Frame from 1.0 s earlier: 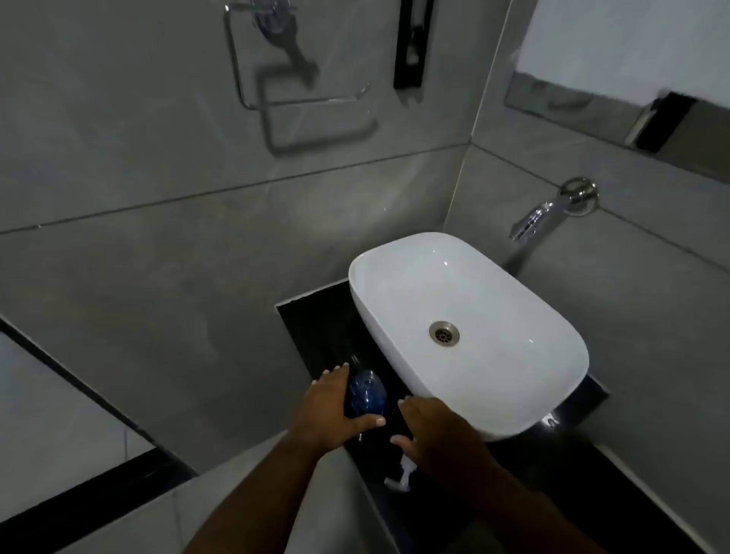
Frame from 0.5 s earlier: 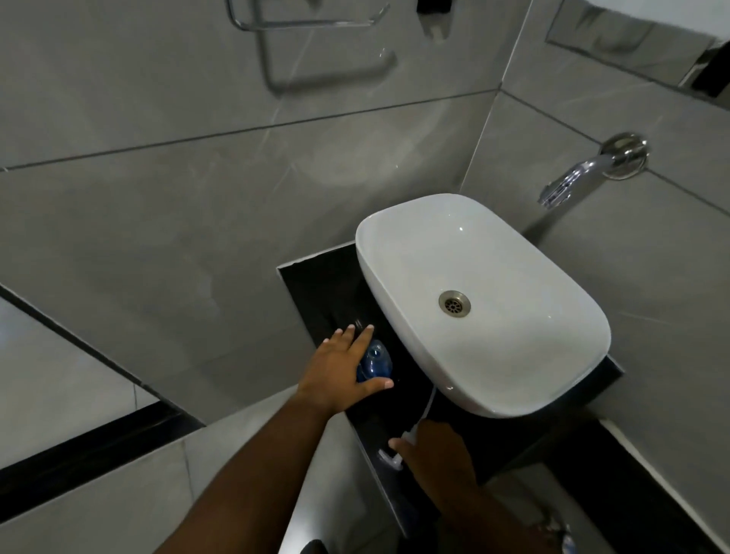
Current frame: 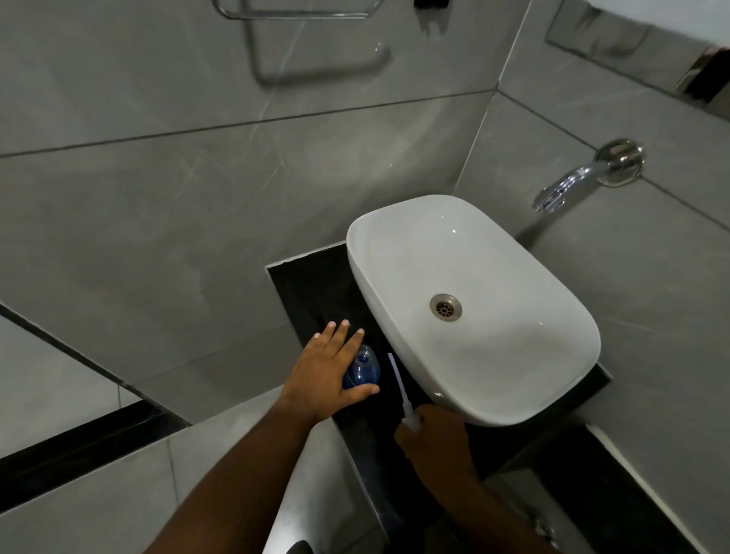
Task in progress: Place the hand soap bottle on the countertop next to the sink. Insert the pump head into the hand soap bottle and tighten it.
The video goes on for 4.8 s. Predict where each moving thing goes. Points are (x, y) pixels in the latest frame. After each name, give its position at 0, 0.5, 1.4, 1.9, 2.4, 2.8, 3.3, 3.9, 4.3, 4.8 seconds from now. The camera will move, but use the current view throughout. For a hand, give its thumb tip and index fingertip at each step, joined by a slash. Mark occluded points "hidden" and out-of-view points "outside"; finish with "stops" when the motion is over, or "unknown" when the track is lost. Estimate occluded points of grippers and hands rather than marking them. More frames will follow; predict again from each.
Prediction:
white pump head with tube: (411, 419) (430, 352) (363, 348) (365, 356) (366, 354) (367, 355) (363, 352) (362, 351) (365, 351) (366, 356)
right hand: (403, 425)/(409, 436) (417, 359)/(427, 343) (356, 354)/(359, 334) (360, 366)/(358, 337) (359, 362)/(360, 338) (361, 365)/(361, 350) (352, 362)/(363, 352) (365, 360)/(359, 341) (362, 356)/(364, 337) (359, 364)/(355, 351)

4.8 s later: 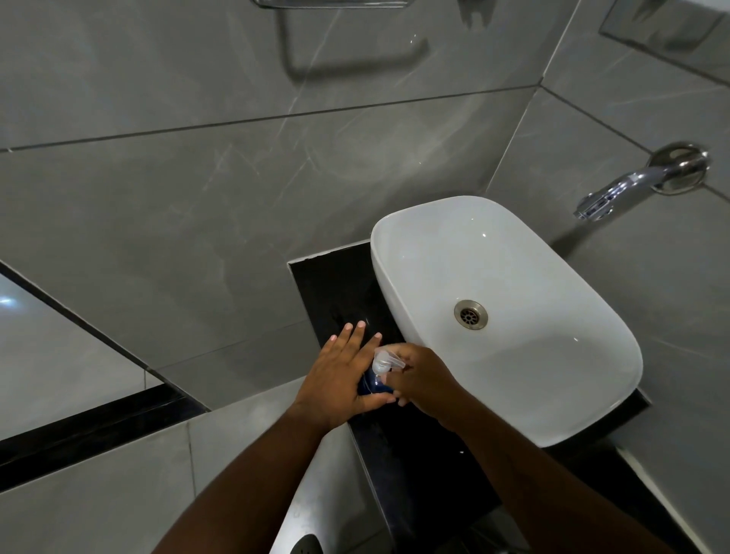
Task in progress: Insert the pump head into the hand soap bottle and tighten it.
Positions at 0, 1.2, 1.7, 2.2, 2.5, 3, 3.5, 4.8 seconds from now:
blue hand soap bottle: (375, 382) (368, 376) (368, 375) (368, 375) (367, 376) (370, 375) (368, 375) (337, 319)
white pump head with tube: (386, 363) (375, 355) (375, 354) (375, 354) (374, 354) (373, 352) (374, 356) (343, 302)
left hand: (394, 392)/(379, 332) (388, 390)/(376, 328) (387, 390)/(375, 327) (388, 390)/(374, 328) (386, 389)/(375, 329) (387, 390)/(378, 343) (387, 390)/(375, 330) (358, 333)/(338, 294)
right hand: (377, 370)/(374, 357) (370, 365)/(368, 337) (374, 365)/(369, 349) (376, 362)/(375, 347) (371, 356)/(372, 352) (370, 368)/(372, 336) (368, 367)/(371, 360) (353, 313)/(347, 303)

